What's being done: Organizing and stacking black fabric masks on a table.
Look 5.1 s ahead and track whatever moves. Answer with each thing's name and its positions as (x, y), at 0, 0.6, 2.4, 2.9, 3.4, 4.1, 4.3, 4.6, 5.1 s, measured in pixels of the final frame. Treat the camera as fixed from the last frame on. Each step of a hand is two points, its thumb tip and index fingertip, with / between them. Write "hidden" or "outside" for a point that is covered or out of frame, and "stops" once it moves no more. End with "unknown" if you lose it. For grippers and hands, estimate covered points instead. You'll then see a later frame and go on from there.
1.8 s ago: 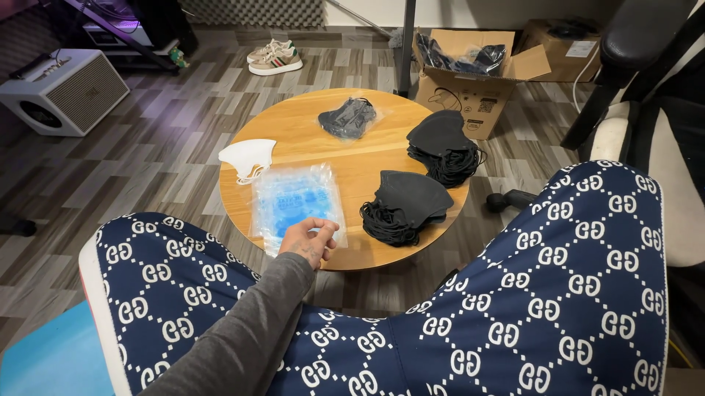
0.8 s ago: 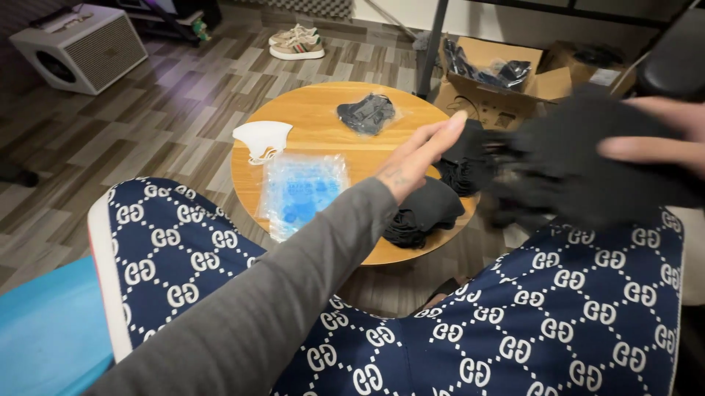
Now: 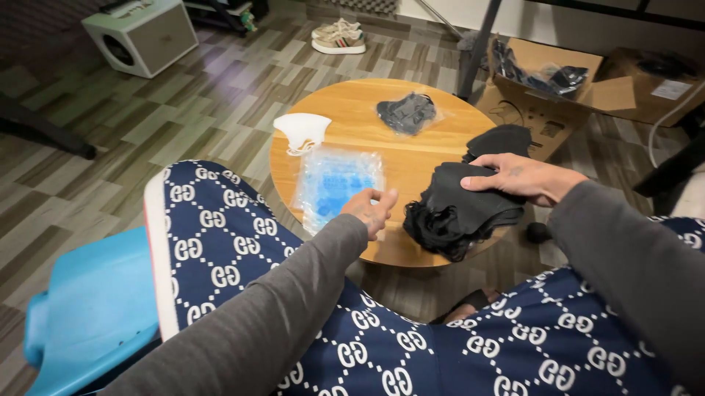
bundle of black fabric masks: (465, 204) (452, 203) (451, 210) stops
black fabric mask: hidden hidden (373, 205) (373, 205) (372, 206) (380, 209) (384, 206) (384, 190) hidden
black fabric mask: hidden hidden hidden hidden (462, 194) (461, 190) (474, 190) (429, 230) (402, 213)
left hand: (396, 192)/(385, 204) (387, 207)/(381, 211) (368, 193)/(349, 200) (366, 194)/(348, 200) (363, 197)/(353, 199) (373, 199)/(353, 200) (376, 189)/(362, 194) (388, 182)/(379, 190) (397, 177)/(394, 194)
right hand: (463, 181)/(466, 171) (466, 191)/(487, 177) unknown

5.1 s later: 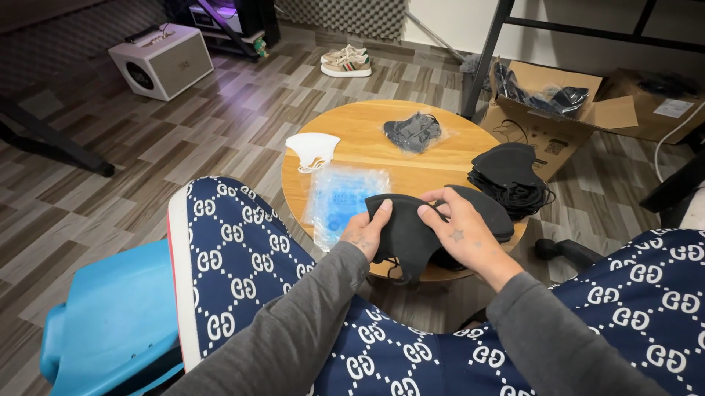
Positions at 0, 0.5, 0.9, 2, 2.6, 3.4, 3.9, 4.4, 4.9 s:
black fabric mask: (409, 232) (396, 229) (397, 233) (381, 209) hidden hidden hidden hidden hidden
black fabric mask: hidden hidden (464, 211) (419, 235) (414, 236) (416, 234) (400, 236) (398, 236) (396, 228)
black fabric mask: hidden hidden hidden hidden hidden hidden hidden (469, 208) (503, 217)
left hand: (403, 197)/(401, 213) (386, 212)/(377, 221) (387, 216)/(375, 224) (408, 209)/(404, 218) (404, 200)/(393, 218) (413, 200)/(403, 215) (385, 218)/(372, 228) (385, 219)/(371, 228) (380, 212)/(374, 220)
right hand: (421, 211)/(422, 202) (450, 204)/(456, 196) (472, 215)/(487, 194) (422, 209)/(422, 203) (424, 202)/(418, 209) (422, 201)/(416, 211) (455, 218)/(468, 194) (471, 212)/(486, 192) (503, 186)/(502, 184)

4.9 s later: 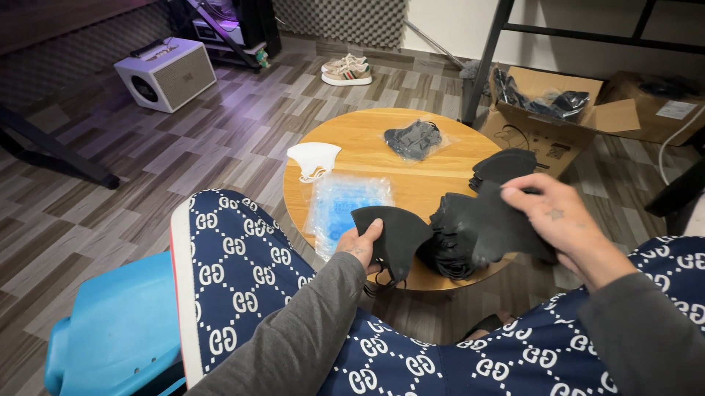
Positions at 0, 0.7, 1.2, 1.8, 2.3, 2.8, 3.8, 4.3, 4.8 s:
black fabric mask: (501, 223) (409, 237) (418, 234) (412, 237) (397, 245) (398, 245) (397, 241) (379, 218) hidden
black fabric mask: hidden hidden hidden hidden hidden (464, 218) (491, 206) (425, 253) (414, 240)
left hand: (379, 220)/(373, 228) (388, 202)/(380, 227) (380, 202)/(385, 203) (383, 197)/(395, 198) (383, 226)/(373, 239) (384, 227)/(372, 239) (380, 223)/(371, 235) (395, 218)/(388, 230) (392, 197)/(385, 229)
right hand: (500, 193)/(499, 191) (410, 211)/(411, 204) (434, 207)/(429, 216) (422, 206)/(415, 211) (456, 221)/(461, 208) (470, 220)/(482, 198) (506, 178)/(504, 175) (430, 222)/(424, 214) (417, 215)/(423, 212)

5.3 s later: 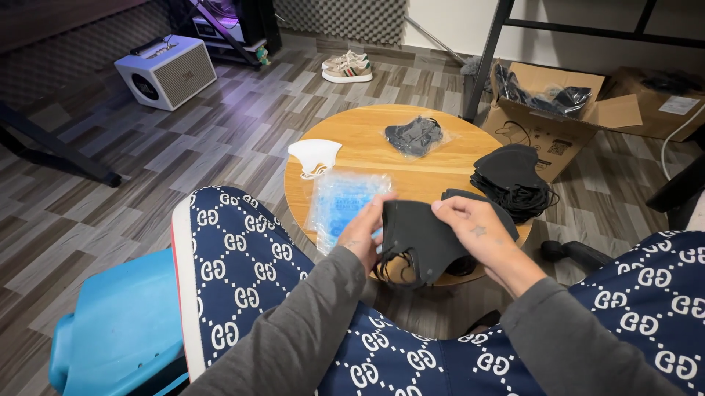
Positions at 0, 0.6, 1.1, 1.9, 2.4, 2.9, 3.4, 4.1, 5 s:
black fabric mask: (422, 236) (416, 236) (395, 239) (397, 238) (400, 228) (378, 211) hidden hidden hidden
black fabric mask: hidden hidden hidden (470, 215) (498, 210) (421, 242) (416, 238) (425, 241) (414, 239)
left hand: (385, 190)/(385, 195) (393, 186)/(397, 206) (379, 226)/(369, 238) (380, 225)/(368, 237) (385, 214)/(387, 224) (401, 215)/(398, 227) (407, 219)/(409, 233) (414, 202)/(400, 217) (408, 222)/(397, 233)
right hand: (434, 209)/(426, 216) (422, 203)/(415, 213) (463, 227)/(472, 207) (480, 216)/(492, 197) (516, 186)/(513, 185) (427, 216)/(428, 209) (419, 212)/(425, 208) (433, 207)/(426, 213) (433, 201)/(434, 207)

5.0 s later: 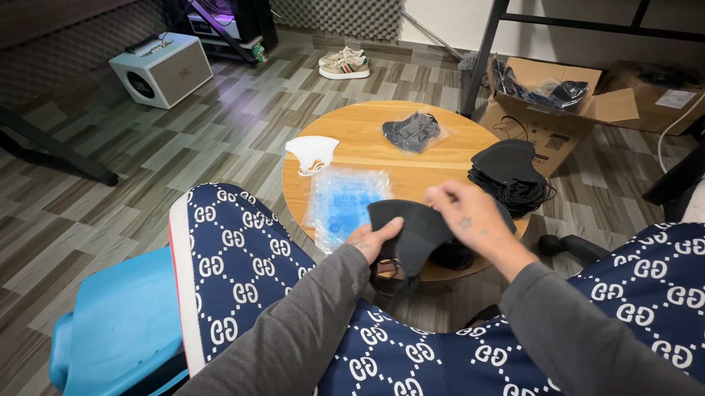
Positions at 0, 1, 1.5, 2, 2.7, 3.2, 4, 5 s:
black fabric mask: (412, 233) (398, 232) (397, 232) (383, 213) hidden hidden hidden hidden
black fabric mask: hidden (467, 207) (481, 211) (455, 241) (413, 230) (418, 234) (414, 232) (397, 235)
left hand: (405, 217)/(395, 227) (388, 219)/(376, 228) (386, 218)/(377, 227) (391, 212)/(388, 219) (408, 210)/(407, 228) (418, 205)/(405, 218) (382, 187)/(395, 195) (386, 218)/(376, 228)
right hand: (430, 195)/(431, 201) (475, 210)/(489, 195) (490, 193)/(488, 189) (459, 213)/(443, 215) (414, 209)/(421, 203) (422, 201)/(421, 207) (423, 203)/(413, 214) (468, 215)/(482, 192)

